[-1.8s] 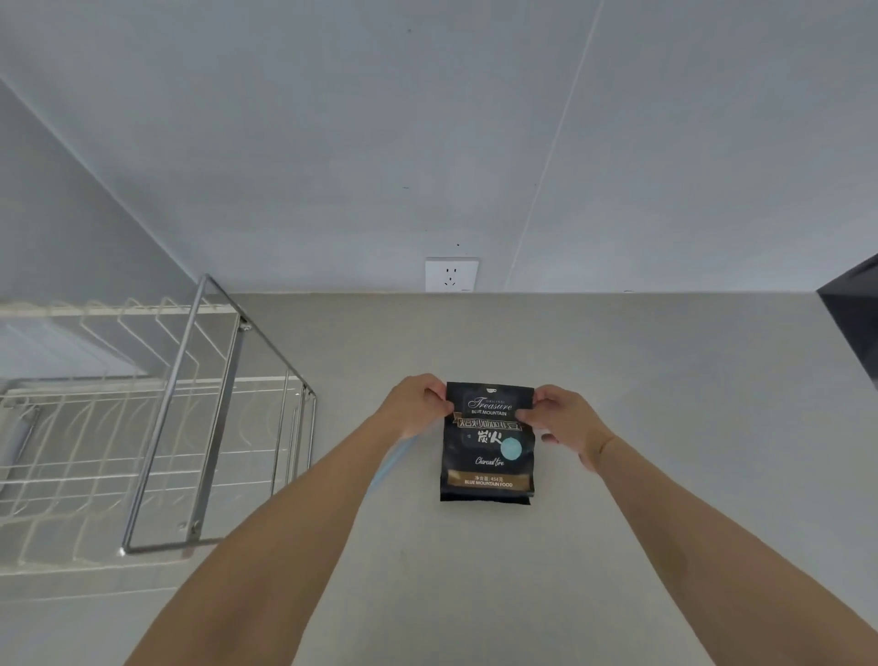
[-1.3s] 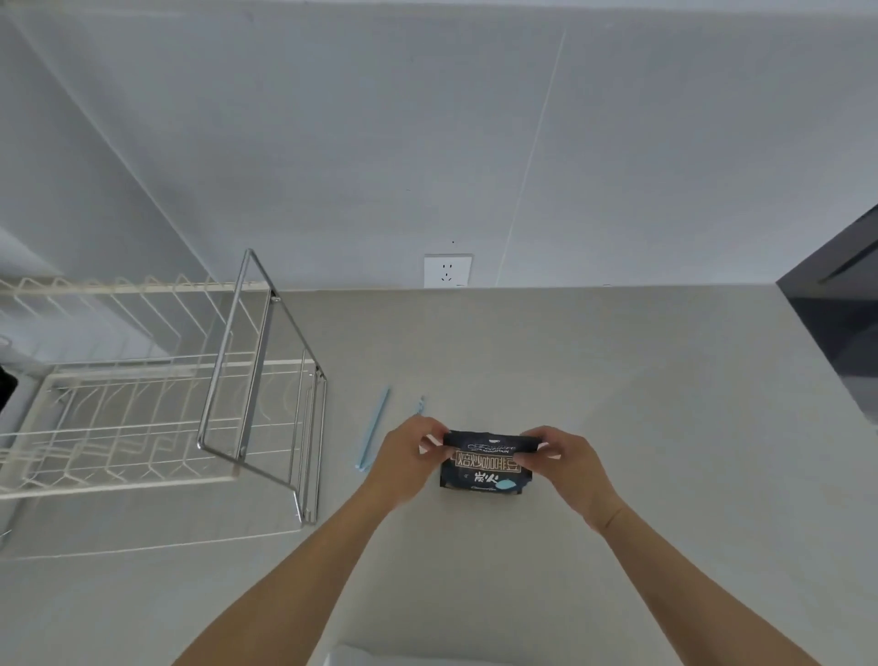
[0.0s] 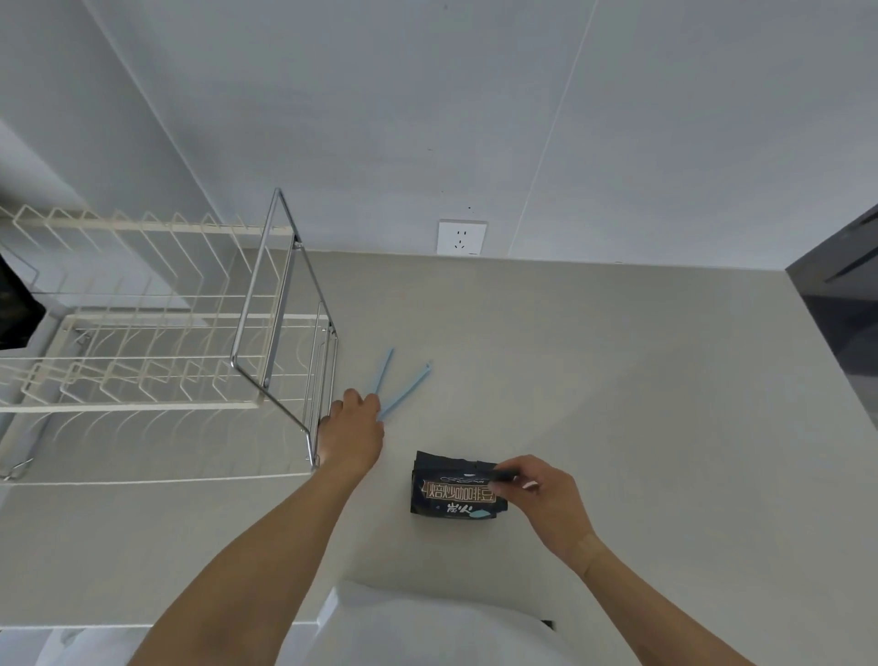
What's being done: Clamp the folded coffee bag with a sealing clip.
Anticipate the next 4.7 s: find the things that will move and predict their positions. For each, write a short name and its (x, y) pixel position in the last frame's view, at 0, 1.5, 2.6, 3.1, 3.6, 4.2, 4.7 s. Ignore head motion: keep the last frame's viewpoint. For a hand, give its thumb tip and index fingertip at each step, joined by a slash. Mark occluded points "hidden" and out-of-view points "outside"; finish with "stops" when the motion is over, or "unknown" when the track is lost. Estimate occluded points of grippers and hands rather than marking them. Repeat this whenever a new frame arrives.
small black coffee bag: (460, 486) (460, 492) (477, 495) (493, 500) (493, 500) (490, 501) (485, 500)
light blue sealing clip: (392, 386) (472, 475) (488, 473) (515, 477) stops
left hand: (375, 419)/(369, 409) (422, 475)/(425, 459) (466, 474)/(467, 457) (502, 476)/(501, 462) (492, 482)/(492, 473) (495, 481)/(499, 475) (483, 460)/(491, 467)
right hand: (493, 487)/(493, 478) (492, 480)/(489, 466) (506, 487)/(508, 465) (509, 485)/(515, 470) (508, 485)/(520, 479) (505, 486)/(510, 470) (498, 478)/(502, 469)

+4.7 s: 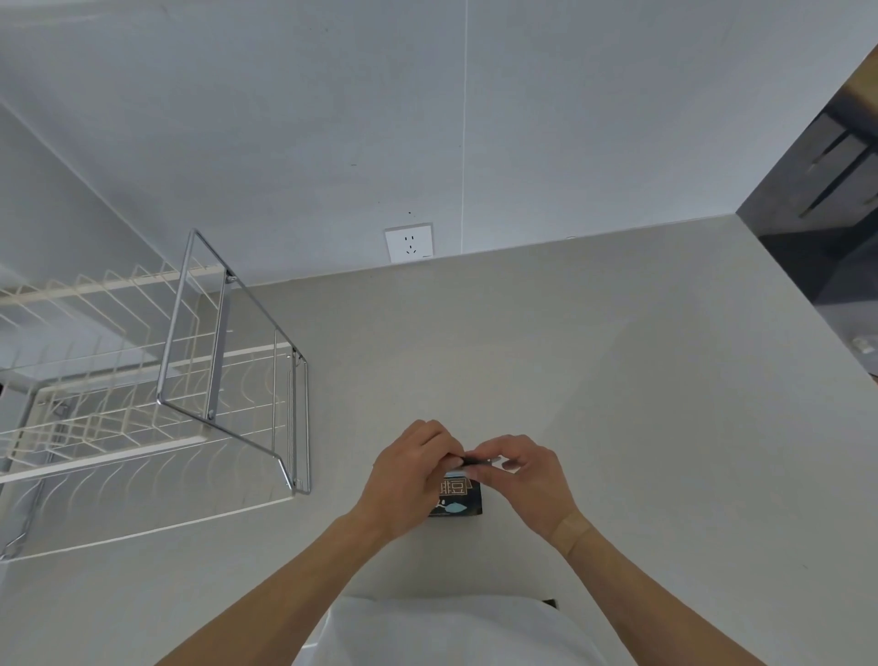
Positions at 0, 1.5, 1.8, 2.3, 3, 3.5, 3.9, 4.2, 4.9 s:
small black coffee bag: (457, 490) (423, 493) (421, 495) (434, 489) (424, 498) (430, 494) (429, 497) (428, 496) (455, 495)
light blue sealing clip: (473, 464) (418, 477) (419, 478) (431, 474) (418, 490) (421, 487) (423, 486) (424, 483) (467, 479)
left hand: (448, 452)/(456, 457) (400, 467)/(408, 457) (402, 473)/(411, 460) (409, 471)/(412, 457) (419, 496)/(416, 482) (416, 494)/(414, 472) (424, 487)/(418, 481) (415, 485)/(412, 472) (453, 474)/(460, 474)
right hand: (467, 467)/(468, 457) (415, 457)/(407, 461) (419, 460)/(413, 463) (432, 458)/(426, 461) (411, 481)/(408, 484) (417, 475)/(411, 471) (424, 484)/(415, 485) (425, 485)/(418, 473) (460, 493)/(464, 472)

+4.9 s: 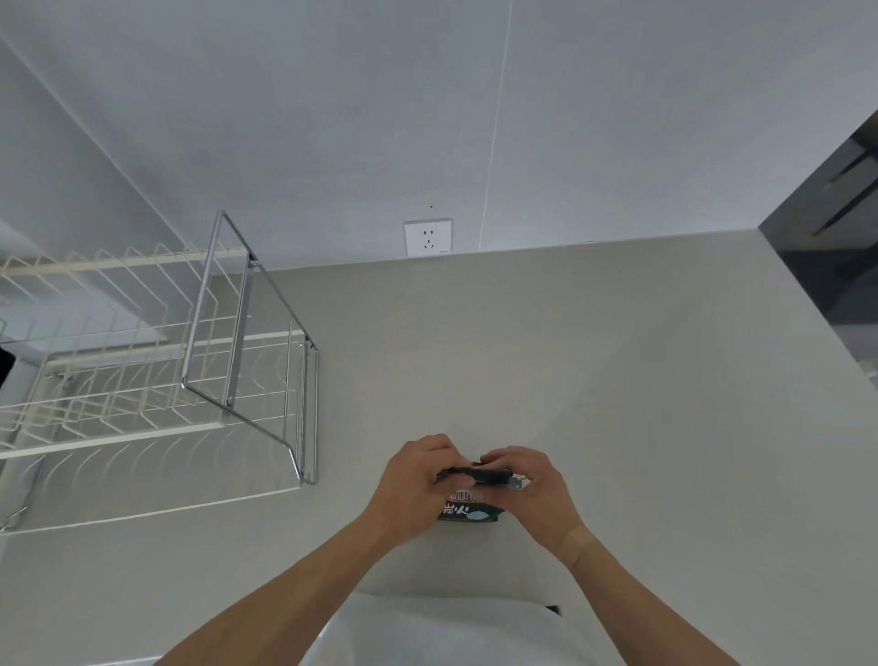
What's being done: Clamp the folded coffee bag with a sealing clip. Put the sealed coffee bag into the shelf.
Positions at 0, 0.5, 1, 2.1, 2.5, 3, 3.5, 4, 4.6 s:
small black coffee bag: (466, 496) (454, 495) (453, 491) (466, 430) (249, 274) outside (17, 321) (35, 345) (23, 338)
light blue sealing clip: (479, 481) (465, 482) (459, 477) (474, 394) (254, 209) outside (15, 289) (36, 315) (38, 304)
left hand: (466, 475)/(472, 475) (437, 491)/(439, 460) (421, 524)/(418, 464) (416, 477)/(403, 393) (147, 320)/(172, 240) outside outside outside (13, 260)/(20, 264)
right hand: (471, 494)/(476, 473) (480, 501)/(483, 460) (481, 525)/(478, 467) (509, 467)/(508, 404) (294, 306)/(323, 242) outside/(24, 203) (42, 344)/(84, 292) (55, 347)/(101, 306) (25, 342)/(87, 305)

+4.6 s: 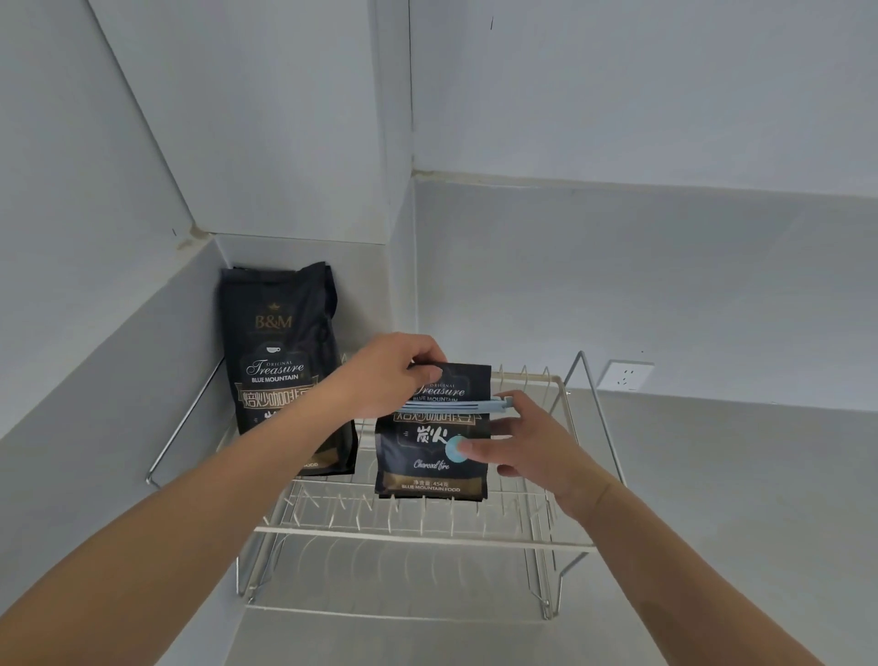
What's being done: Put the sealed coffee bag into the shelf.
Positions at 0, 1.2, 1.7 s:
small black coffee bag: (434, 433) (432, 400) (435, 396)
light blue sealing clip: (451, 406) (438, 374) (441, 373)
left hand: (438, 368)/(445, 372) (403, 417)/(378, 367) (413, 442)/(391, 360)
right hand: (453, 440)/(478, 412) (455, 435)/(498, 364) (459, 436)/(495, 369)

